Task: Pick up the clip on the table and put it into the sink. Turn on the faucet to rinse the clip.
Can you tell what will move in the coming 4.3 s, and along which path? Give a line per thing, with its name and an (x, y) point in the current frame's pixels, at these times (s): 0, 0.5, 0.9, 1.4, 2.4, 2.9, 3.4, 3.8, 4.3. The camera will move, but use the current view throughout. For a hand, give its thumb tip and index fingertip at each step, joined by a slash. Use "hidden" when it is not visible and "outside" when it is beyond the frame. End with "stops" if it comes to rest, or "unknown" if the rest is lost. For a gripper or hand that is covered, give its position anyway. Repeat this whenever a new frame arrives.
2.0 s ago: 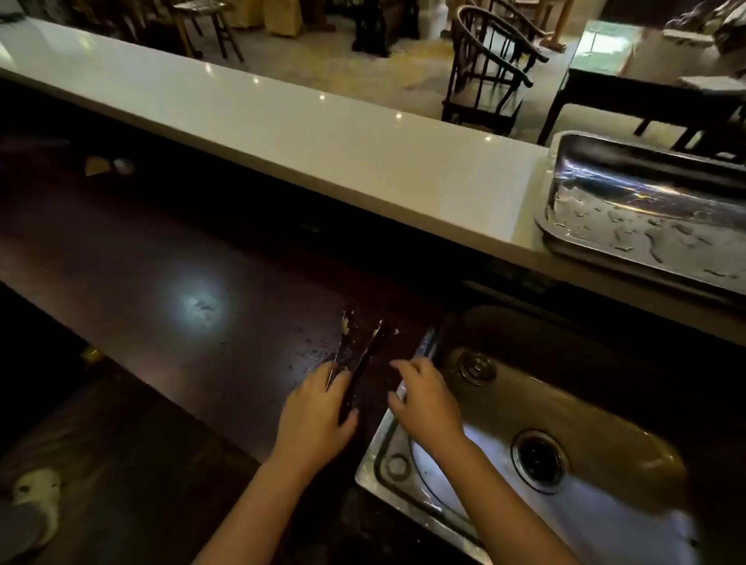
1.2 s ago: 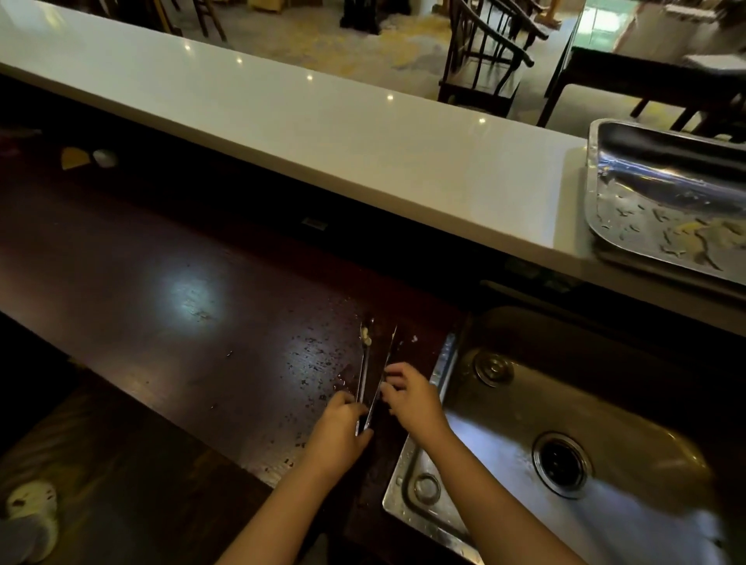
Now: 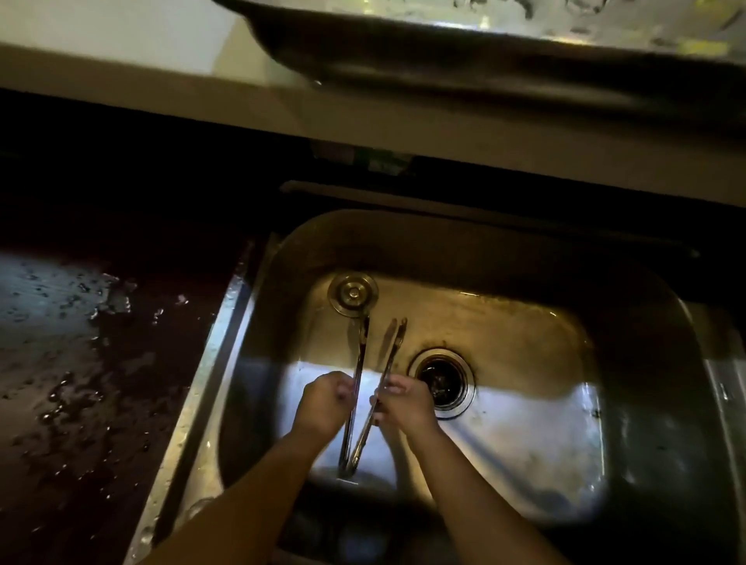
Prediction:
metal tongs (clip): (371, 394) (376, 388) (380, 388) (380, 388) (380, 388) (380, 388) (380, 385) (425, 408) (517, 452)
left hand: (342, 385)/(354, 387) (358, 392)/(360, 383) (414, 409)/(407, 393) outside/(575, 502) (544, 520)/(537, 464) (389, 405)/(389, 376) (367, 412)/(367, 392) (419, 422)/(422, 389) (509, 480)/(518, 461)
right hand: (383, 401)/(382, 398) (383, 393)/(380, 389) (441, 403)/(429, 398) outside (626, 540)/(656, 505) (415, 407)/(413, 373) (390, 389)/(384, 379) (435, 395)/(441, 388) (530, 444)/(531, 429)

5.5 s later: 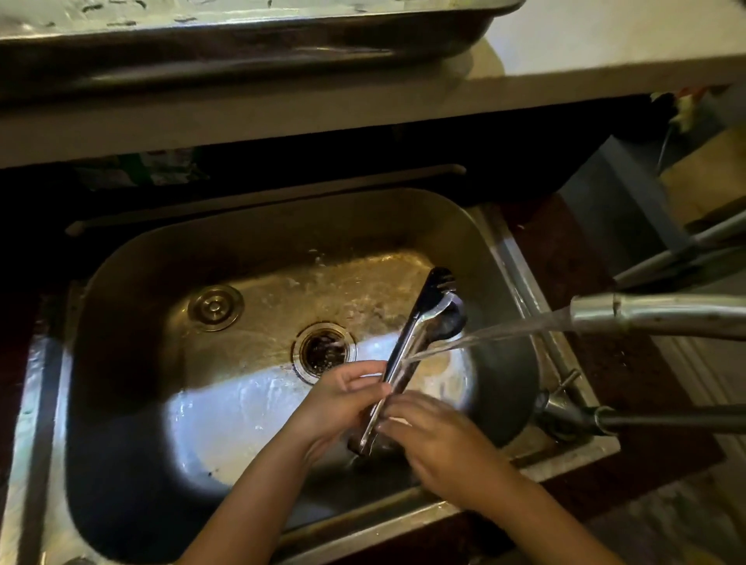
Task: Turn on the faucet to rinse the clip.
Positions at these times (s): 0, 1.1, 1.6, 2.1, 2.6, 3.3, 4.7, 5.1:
metal tongs (clip): (404, 355) (413, 364) (394, 368) (395, 376) (400, 348) (417, 357) (388, 375) (392, 383)
left hand: (390, 390)/(397, 371) (408, 398)/(408, 396) (378, 399)/(396, 382) (374, 414)/(396, 398) (396, 378)/(411, 367) (407, 396)/(418, 371) (372, 413)/(370, 368) (390, 398)/(398, 397)
right hand: (408, 445)/(378, 432) (428, 350)/(423, 351) (446, 379)/(433, 350) (438, 346)/(427, 332) (409, 439)/(376, 426) (417, 327)/(418, 323) (436, 310)/(446, 319) (434, 338)/(437, 329)

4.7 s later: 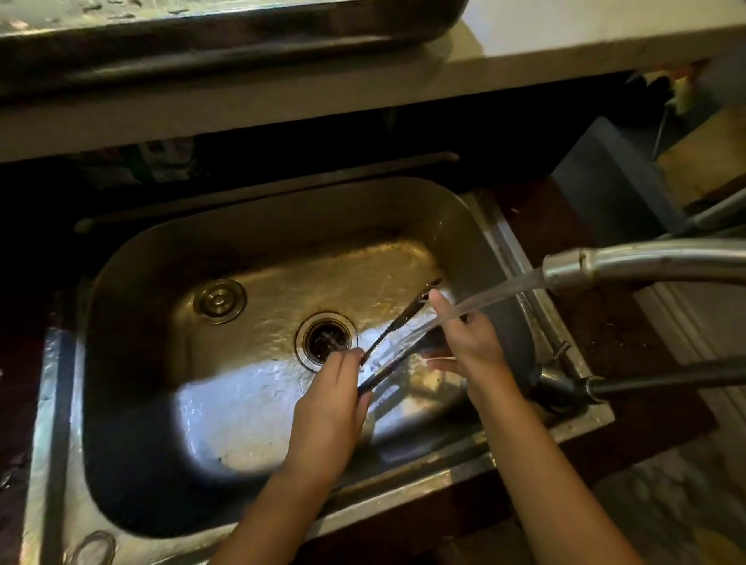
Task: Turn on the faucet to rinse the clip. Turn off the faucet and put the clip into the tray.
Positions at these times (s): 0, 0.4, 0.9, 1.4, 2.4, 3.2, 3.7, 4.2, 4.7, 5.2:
metal tongs (clip): (385, 355) (388, 363) (391, 365) (396, 359) (426, 323) (414, 322) (418, 326) (414, 335) (407, 369) (386, 372)
metal faucet lever: (559, 351) (559, 351) (559, 351) (559, 351) (559, 351) (559, 351) (559, 351) (565, 354) (571, 358) (573, 373)
left hand: (370, 392)/(367, 349) (386, 376)/(394, 374) (380, 380)/(392, 393) (414, 333)/(424, 330) (402, 374)/(405, 378) (414, 326)/(418, 326) (417, 333)/(431, 333) (418, 334)/(432, 342) (412, 366)/(428, 381) (396, 366)/(404, 379)
right hand: (429, 290)/(441, 301) (429, 319)/(431, 310) (429, 283)/(445, 296) (427, 316)/(432, 286) (464, 278)/(462, 274) (413, 322)/(408, 310) (426, 311)/(419, 305) (534, 350)/(534, 312) (545, 356)/(555, 313) (479, 377)/(488, 347)

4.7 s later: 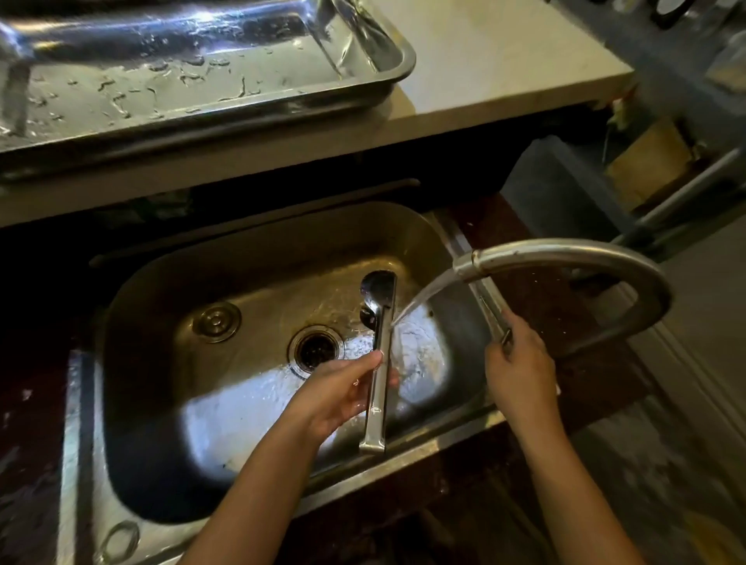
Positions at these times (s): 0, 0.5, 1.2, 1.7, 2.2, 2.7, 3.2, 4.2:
metal tongs (clip): (379, 359) (361, 361) (243, 388) (249, 410) (225, 365) outside outside (187, 63)
metal faucet lever: (507, 338) (502, 347) (493, 363) (493, 363) (493, 363) hidden hidden hidden
left hand: (383, 355)/(397, 367) (368, 355)/(377, 367) (223, 382)/(247, 376) (245, 399)/(243, 406) (215, 391)/(210, 359) unknown
right hand: (490, 339)/(498, 304) (434, 358)/(441, 333) (238, 349)/(237, 349) (250, 400)/(251, 409) (241, 396)/(210, 360) outside outside (195, 66)/(200, 62)

